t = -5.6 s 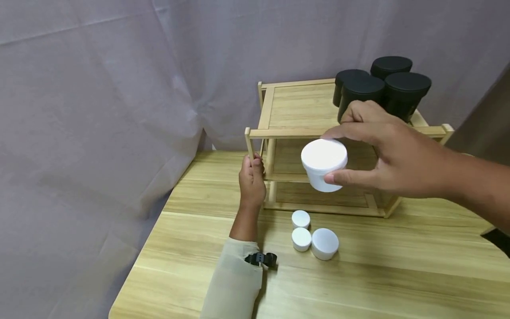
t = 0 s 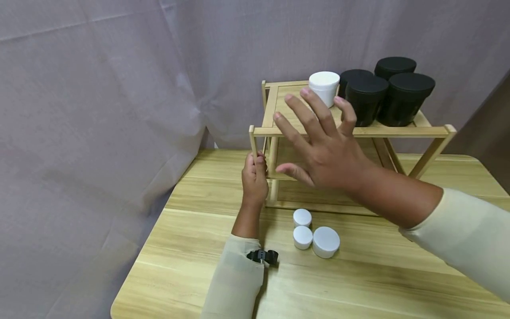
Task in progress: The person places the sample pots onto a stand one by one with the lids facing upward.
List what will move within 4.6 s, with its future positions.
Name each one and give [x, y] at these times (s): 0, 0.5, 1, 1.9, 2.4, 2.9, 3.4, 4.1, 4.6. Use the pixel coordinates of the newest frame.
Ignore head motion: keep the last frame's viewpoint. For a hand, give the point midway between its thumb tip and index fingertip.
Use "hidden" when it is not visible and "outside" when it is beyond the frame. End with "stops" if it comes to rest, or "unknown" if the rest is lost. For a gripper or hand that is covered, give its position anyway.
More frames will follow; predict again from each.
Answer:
right hand: [286, 142] [312, 180] [321, 195] [327, 221] [336, 226] [338, 235] stops

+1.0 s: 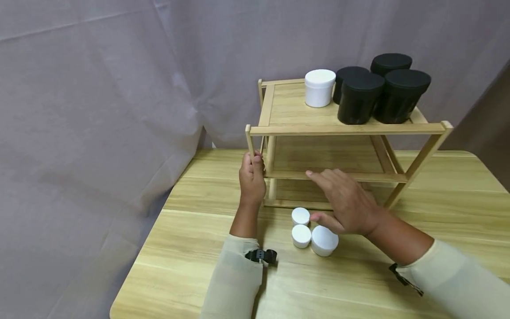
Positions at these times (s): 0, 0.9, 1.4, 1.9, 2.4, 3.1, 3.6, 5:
medium white lidded pot: [324, 240] [324, 240] [324, 240] [324, 240] [324, 240] [327, 240] [326, 238] [330, 215]
right hand: [318, 194] [325, 220] [334, 225] [336, 234] [334, 236] [335, 237] [335, 235] [337, 213]

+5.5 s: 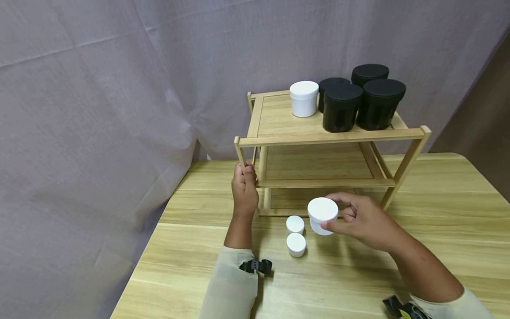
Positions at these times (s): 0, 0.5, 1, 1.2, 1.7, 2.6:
medium white lidded pot: [323, 215] [326, 214] [324, 205] [324, 203] [317, 187] [305, 149]
right hand: [329, 212] [331, 211] [331, 206] [333, 202] [324, 186] [314, 144]

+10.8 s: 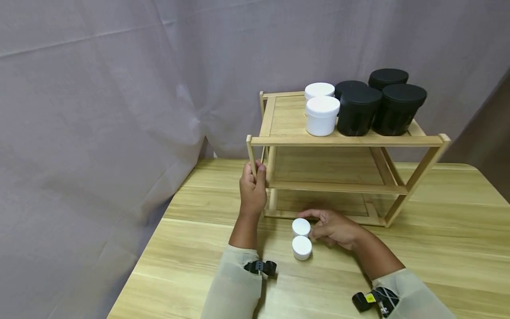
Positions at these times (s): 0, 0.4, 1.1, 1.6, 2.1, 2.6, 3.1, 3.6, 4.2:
small white lidded pot: [301, 228] [301, 228] [302, 227] [302, 227] [304, 227] [306, 225] [308, 220] [310, 216] [314, 215]
right hand: [311, 226] [308, 226] [309, 227] [308, 227] [311, 228] [313, 225] [314, 220] [315, 216] [319, 213]

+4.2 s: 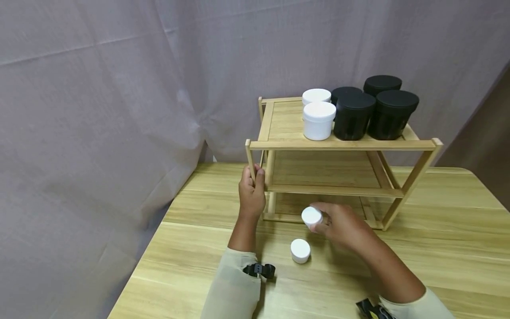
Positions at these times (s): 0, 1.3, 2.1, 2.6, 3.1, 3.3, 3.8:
small white lidded pot: [312, 218] [318, 211] [336, 194] [329, 181] [319, 159] [312, 153] [300, 139]
right hand: [317, 216] [324, 209] [345, 195] [340, 180] [327, 159] [320, 150] [309, 137]

